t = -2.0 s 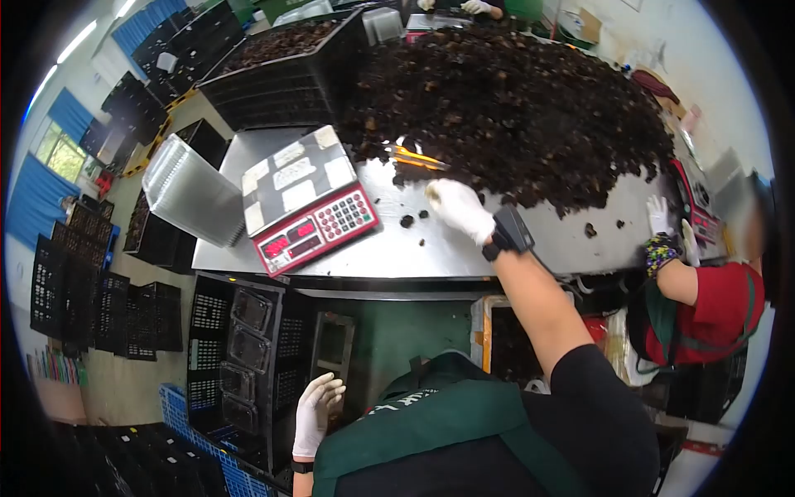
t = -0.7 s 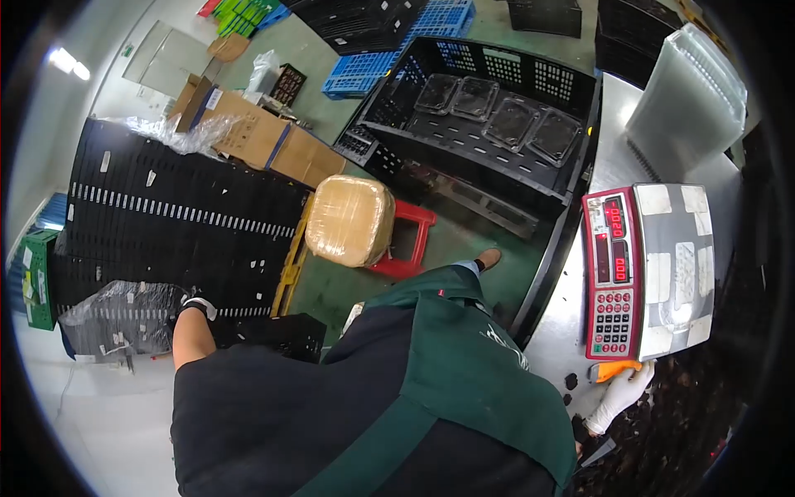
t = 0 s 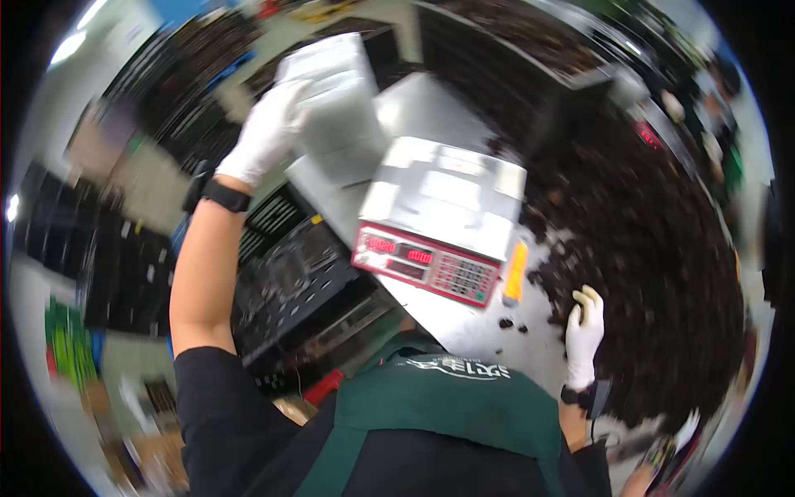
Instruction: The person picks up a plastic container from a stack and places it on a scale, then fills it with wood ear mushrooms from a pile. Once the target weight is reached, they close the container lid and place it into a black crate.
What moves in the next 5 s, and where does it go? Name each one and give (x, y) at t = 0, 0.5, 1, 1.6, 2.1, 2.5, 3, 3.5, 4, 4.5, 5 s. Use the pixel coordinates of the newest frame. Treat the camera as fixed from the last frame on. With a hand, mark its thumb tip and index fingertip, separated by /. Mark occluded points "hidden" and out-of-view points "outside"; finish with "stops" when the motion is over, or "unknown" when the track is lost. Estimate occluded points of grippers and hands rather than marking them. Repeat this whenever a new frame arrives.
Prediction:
clear plastic clamshell container: hidden (330, 73) (471, 183) (474, 202) (474, 202) (461, 191) (471, 201) (476, 187) (481, 201) (475, 196) (471, 201)
handful of wood ear mushrooms: hidden hidden hidden hidden (573, 302) (600, 300) (544, 209) (476, 209) (467, 214) stops
left hand: (304, 110)/(307, 87) (318, 68)/(314, 70) (445, 229)/(452, 218) (535, 333)/(557, 312) (524, 332)/(544, 315) (426, 217)/(430, 204) (435, 225)/(444, 195) (437, 225)/(440, 182) (441, 226)/(451, 190) stops
right hand: (579, 307)/(577, 296) (542, 384)/(548, 376) (599, 317)/(626, 297) (568, 355)/(592, 330) (561, 305)/(569, 295) (623, 282)/(611, 274) (558, 179)/(536, 179) (430, 216)/(450, 199) (544, 348)/(575, 324) (530, 309)/(539, 302) (558, 275)/(564, 269)

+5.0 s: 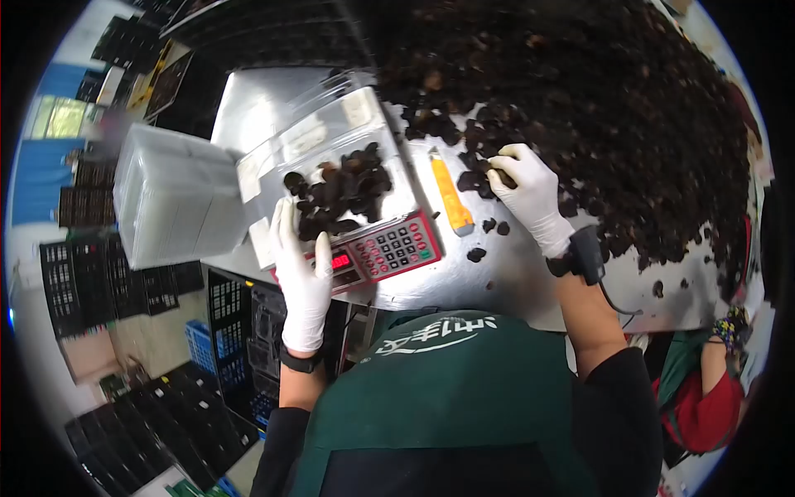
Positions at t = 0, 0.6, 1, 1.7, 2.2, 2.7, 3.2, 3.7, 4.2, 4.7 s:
clear plastic clamshell container: (333, 174) (328, 169) (331, 172) (331, 172) (331, 172) (331, 172) (331, 172) (331, 172) (350, 160) (347, 187)
left hand: (320, 242)/(291, 204) (303, 221)/(282, 186) (227, 243)/(202, 218) (243, 232)/(209, 206) (288, 206)/(282, 188) (317, 167)/(317, 161) (274, 211)/(269, 202) (424, 282)/(425, 243) (270, 136)/(249, 134) (267, 249)/(277, 215)
right hand: (493, 173)/(495, 163) (330, 215)/(321, 172) (494, 192)/(488, 182) (517, 178)/(529, 152) (499, 126)/(518, 128) (372, 60)/(352, 113) (277, 161)/(266, 166) (419, 257)/(406, 252) (467, 240)/(449, 249) (422, 193)/(408, 174)

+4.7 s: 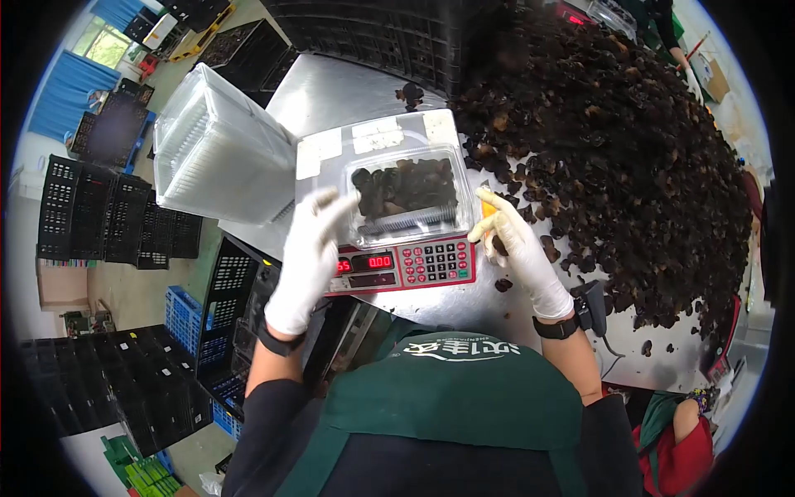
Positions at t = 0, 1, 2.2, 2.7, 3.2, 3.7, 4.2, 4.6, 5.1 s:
clear plastic clamshell container: (407, 194) (394, 263) (321, 309) (321, 298) hidden hidden hidden hidden hidden
clear plastic clamshell container: hidden hidden hidden hidden hidden hidden (391, 185) (421, 183) (404, 181)
handful of wood ear mushrooms: (405, 190) (374, 293) (308, 314) (313, 302) hidden hidden hidden hidden hidden
left hand: (328, 227)/(353, 197) (352, 352)/(332, 304) (299, 328)/(315, 329) (318, 317)/(323, 326) unknown
right hand: (493, 214)/(478, 196) (451, 301)/(437, 263) (383, 297)/(379, 280) (434, 319)/(426, 302) unknown

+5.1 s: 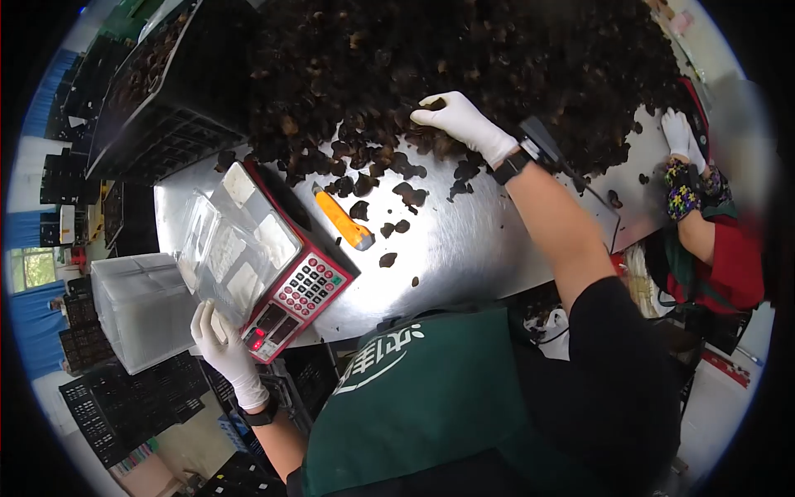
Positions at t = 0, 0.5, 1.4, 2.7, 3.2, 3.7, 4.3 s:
handful of wood ear mushrooms: (435, 127) (324, 140) (228, 272) (235, 271) stops
small handful of wood ear mushrooms: hidden hidden hidden (452, 154) (409, 181) (213, 242) (205, 272)
left hand: (221, 316)/(211, 302) (226, 306)/(216, 293) (217, 294)/(208, 287) (408, 292)/(415, 274) (323, 322)/(319, 304) (177, 342)/(166, 331) (210, 306)/(188, 291)
right hand: (414, 113)/(413, 109) (283, 124)/(265, 134) (231, 295)/(211, 283) (446, 170)/(449, 161) (403, 188)/(394, 171) (216, 254)/(203, 249) (222, 277)/(180, 259)

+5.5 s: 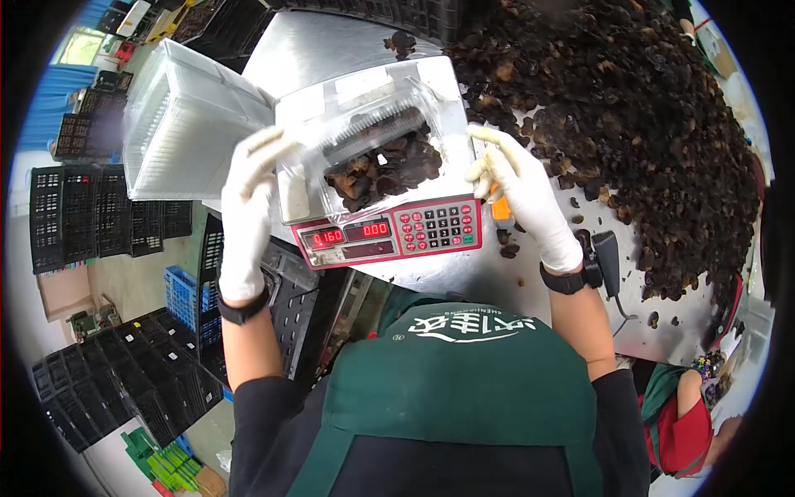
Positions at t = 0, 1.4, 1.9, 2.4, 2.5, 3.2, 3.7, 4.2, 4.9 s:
clear plastic clamshell container: (376, 152) (281, 295) (290, 309) hidden hidden hidden hidden hidden hidden
clear plastic clamshell container: hidden hidden hidden (152, 106) (149, 103) (410, 149) (432, 154) (410, 140) (415, 121)
handful of wood ear mushrooms: (383, 170) (277, 306) (288, 310) hidden hidden hidden hidden hidden hidden
handful of wood ear mushrooms: hidden hidden hidden hidden hidden hidden (564, 127) (576, 139) (382, 165)
left hand: (279, 170)/(290, 135) (254, 328)/(250, 293) (278, 305)/(262, 296) (147, 139)/(150, 138) (140, 138)/(141, 137) (395, 231)/(398, 188) (413, 235)/(419, 190) (395, 236)/(401, 198) (410, 210)/(360, 147)
right hand: (483, 155)/(472, 136) (280, 314)/(252, 290) (479, 229)/(463, 213) (556, 285)/(558, 267) (578, 279)/(584, 263) (554, 166)/(579, 123) (558, 130)/(563, 125) (591, 115)/(579, 115) (391, 178)/(381, 143)

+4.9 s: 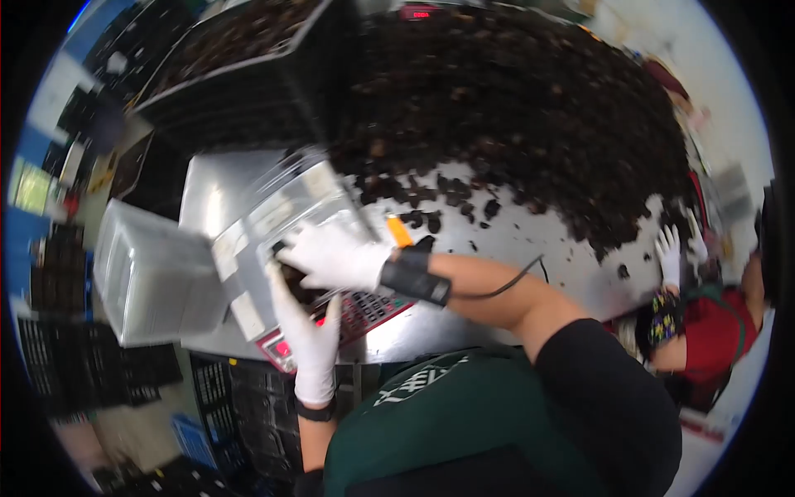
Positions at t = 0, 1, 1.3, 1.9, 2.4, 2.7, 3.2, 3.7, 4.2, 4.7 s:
clear plastic clamshell container: (304, 230) (318, 230) (323, 224) (307, 235) (294, 247) (294, 247) (294, 247) (303, 235) stops
handful of wood ear mushrooms: (302, 271) (311, 258) (311, 258) (311, 258) (311, 258) (311, 258) (311, 258) (311, 258) (313, 257) (319, 254)
small handful of wood ear mushrooms: hidden (500, 184) (528, 188) (464, 176) (311, 251) hidden hidden hidden hidden hidden
left hand: (331, 298)/(272, 266) (328, 295)/(306, 258) (328, 292)/(306, 257) (297, 294)/(275, 258) (254, 322)/(220, 302) (226, 314)/(198, 290) (234, 253)/(213, 228) (247, 221)/(227, 205) (255, 229)/(252, 216) (283, 258)/(283, 248)
right hand: (308, 280)/(290, 255) (502, 177)/(502, 166) (532, 163)/(517, 162) (459, 138)/(432, 148) (322, 263)/(276, 239) (365, 242)/(321, 208) (453, 241)/(441, 220) (325, 278)/(305, 255) (323, 238)/(317, 227) (321, 229)/(315, 215)

